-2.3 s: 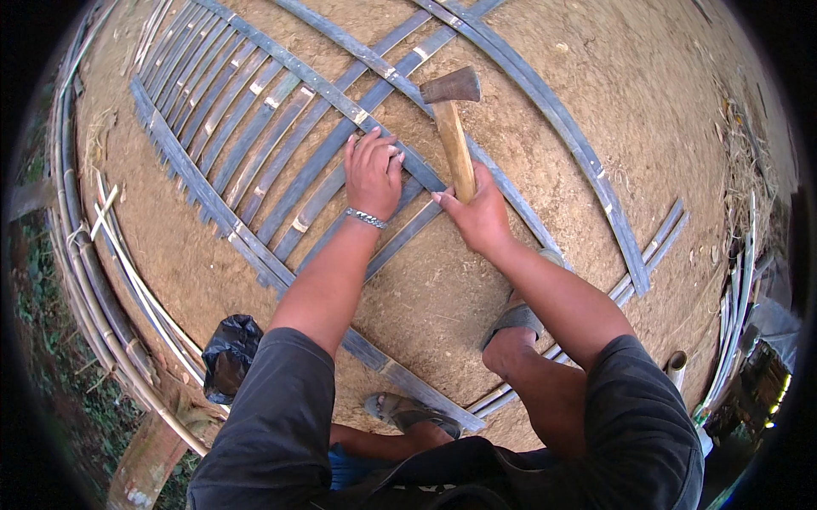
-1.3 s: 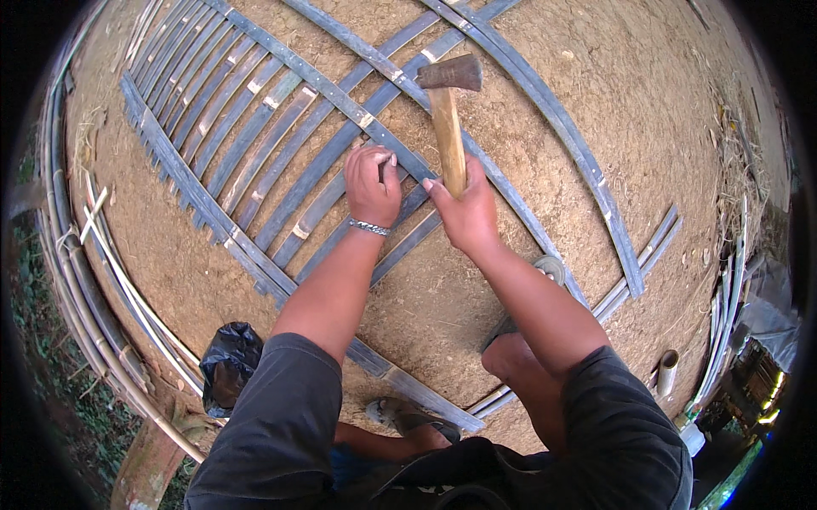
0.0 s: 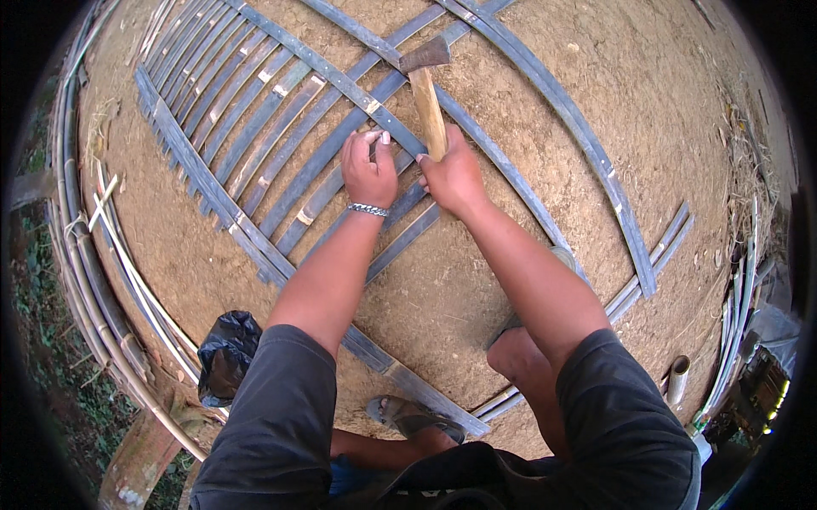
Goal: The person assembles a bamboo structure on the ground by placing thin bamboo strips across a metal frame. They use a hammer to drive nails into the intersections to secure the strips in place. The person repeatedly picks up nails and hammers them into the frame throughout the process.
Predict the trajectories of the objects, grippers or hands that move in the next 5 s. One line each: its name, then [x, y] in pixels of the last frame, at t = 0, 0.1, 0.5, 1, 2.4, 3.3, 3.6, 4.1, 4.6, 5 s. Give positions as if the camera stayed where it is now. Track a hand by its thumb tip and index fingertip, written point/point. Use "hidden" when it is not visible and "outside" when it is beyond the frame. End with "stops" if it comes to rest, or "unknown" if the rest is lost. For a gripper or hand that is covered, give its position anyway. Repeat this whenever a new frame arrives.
hatchet with wooden handle: [425, 96] [424, 95] [425, 99] [426, 100] [453, 171] [454, 171] [456, 169] [456, 117] [456, 116] [456, 171]
small metal nail: [380, 133] [381, 133] [405, 143] [416, 145] stops
left hand: [386, 135]/[381, 135] [387, 136]/[382, 135] [405, 145]/[401, 143] [413, 150]/[409, 148] [416, 149]/[411, 149] [417, 149]/[412, 149] [416, 150]/[411, 149] [393, 151]/[390, 127] [393, 159]/[393, 121] [396, 167]/[400, 129]
right hand: [420, 158]/[435, 134] [419, 158]/[434, 134] [417, 159]/[432, 135] [425, 160]/[438, 133] [475, 221]/[480, 188] [479, 221]/[483, 188] [481, 220]/[482, 187] [445, 185]/[476, 145] [443, 185]/[474, 147] [458, 217]/[467, 183]

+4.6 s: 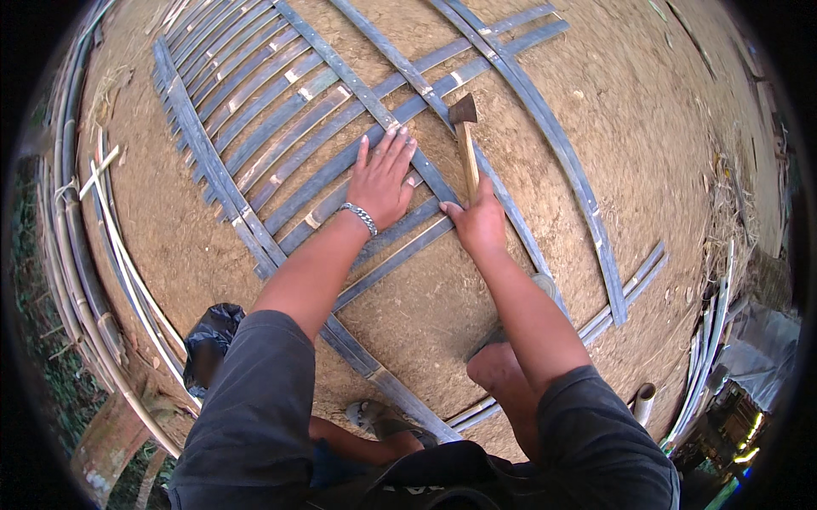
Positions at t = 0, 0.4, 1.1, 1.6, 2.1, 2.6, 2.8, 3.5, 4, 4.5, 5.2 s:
hatchet with wooden handle: [466, 145] [454, 191] [446, 185] [434, 174] [456, 183] [462, 180] [457, 186] [447, 198] [471, 216] [460, 192] [482, 200]
right hand: [445, 207]/[477, 176] [458, 238]/[469, 208] [468, 242]/[478, 210] [469, 239]/[478, 201] [470, 242]/[482, 207] [474, 239]/[489, 205] [471, 242]/[486, 209] [461, 244]/[475, 215] stops

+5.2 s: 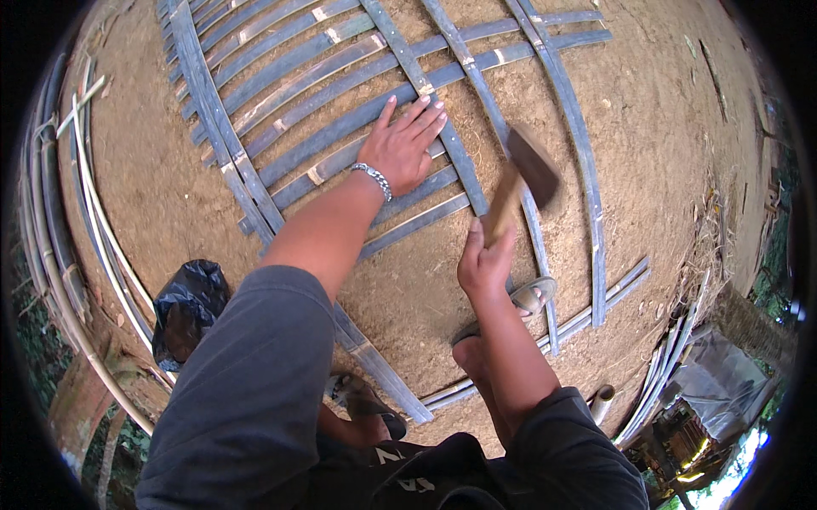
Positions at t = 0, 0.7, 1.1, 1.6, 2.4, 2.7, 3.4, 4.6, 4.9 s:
hatchet with wooden handle: [513, 186] [494, 173] [543, 168] [581, 238] [548, 165] stops
left hand: [422, 149]/[441, 114] [420, 150]/[437, 108] [409, 139]/[416, 93] [355, 239]/[347, 221] [362, 231]/[352, 215] stops
right hand: [470, 226]/[493, 199] [474, 224]/[490, 206] [526, 222]/[540, 209] [572, 272]/[581, 259] [490, 168]/[505, 142] [455, 164]/[467, 134] [455, 168]/[458, 128] [468, 179]/[475, 136] [470, 179]/[480, 142]

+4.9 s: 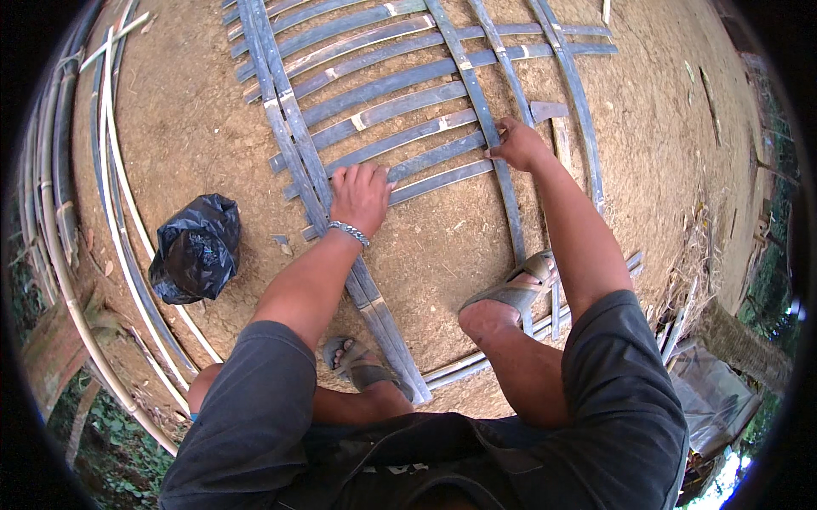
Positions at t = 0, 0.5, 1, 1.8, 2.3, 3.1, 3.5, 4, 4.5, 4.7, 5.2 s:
small metal nail: hidden hidden hidden hidden hidden hidden hidden hidden hidden [298, 233] [419, 222]
left hand: [391, 187]/[385, 170] [390, 186]/[385, 171] [385, 188]/[382, 170] [381, 188]/[378, 171] [380, 189]/[378, 171] [370, 198]/[358, 178] [193, 252]/[190, 251] [203, 240]/[203, 244] [200, 245]/[202, 251] [268, 223]/[274, 220] [412, 232]/[411, 217]
right hand: [489, 156]/[499, 126] [488, 157]/[499, 134] [481, 149]/[495, 136] [478, 150]/[488, 138] [478, 150]/[487, 138] [556, 175]/[569, 146] [560, 185]/[562, 155] [559, 189]/[563, 154] [524, 182]/[531, 147] [437, 214]/[433, 172] [430, 231]/[429, 230]

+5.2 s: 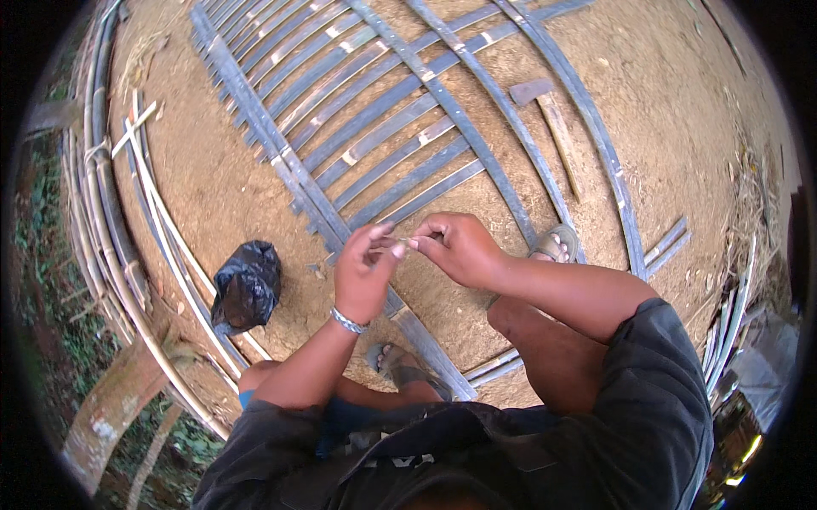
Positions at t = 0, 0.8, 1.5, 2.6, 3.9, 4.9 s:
hatchet with wooden handle: [554, 124] [551, 119] [549, 120] [499, 156] [503, 161] [502, 154]
small metal nail: [403, 240] [469, 136] [464, 136] [474, 136] stops
left hand: [399, 249]/[397, 236] [465, 141]/[461, 136] [460, 140]/[456, 136] [470, 139]/[467, 138] [470, 140]/[467, 139] [451, 155]/[455, 122]
right hand: [412, 247]/[416, 245] [558, 160]/[567, 147] [558, 175]/[571, 152] [515, 210]/[524, 184] [517, 213]/[524, 188] [505, 213]/[517, 185]

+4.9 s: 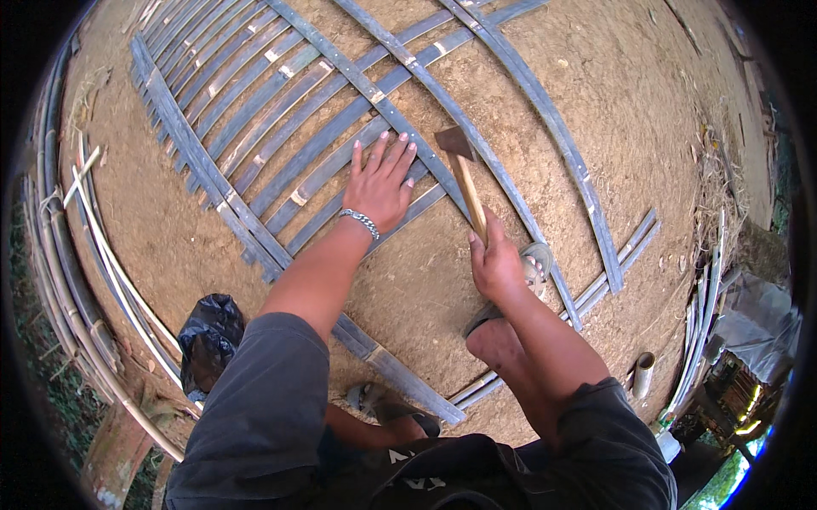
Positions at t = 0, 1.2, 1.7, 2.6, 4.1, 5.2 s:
hatchet with wooden handle: [465, 177] [501, 177] [590, 224] [497, 178] [679, 259] [510, 287]
left hand: [408, 182]/[410, 145] [408, 184]/[412, 146] [409, 182]/[414, 146] [410, 183]/[416, 146] [382, 198]/[389, 162] [366, 252]/[353, 244]
right hand: [473, 239]/[483, 207] [477, 243]/[496, 216] [487, 237]/[504, 214] [489, 234]/[504, 210] [660, 328]/[679, 299] [507, 338]/[515, 316]

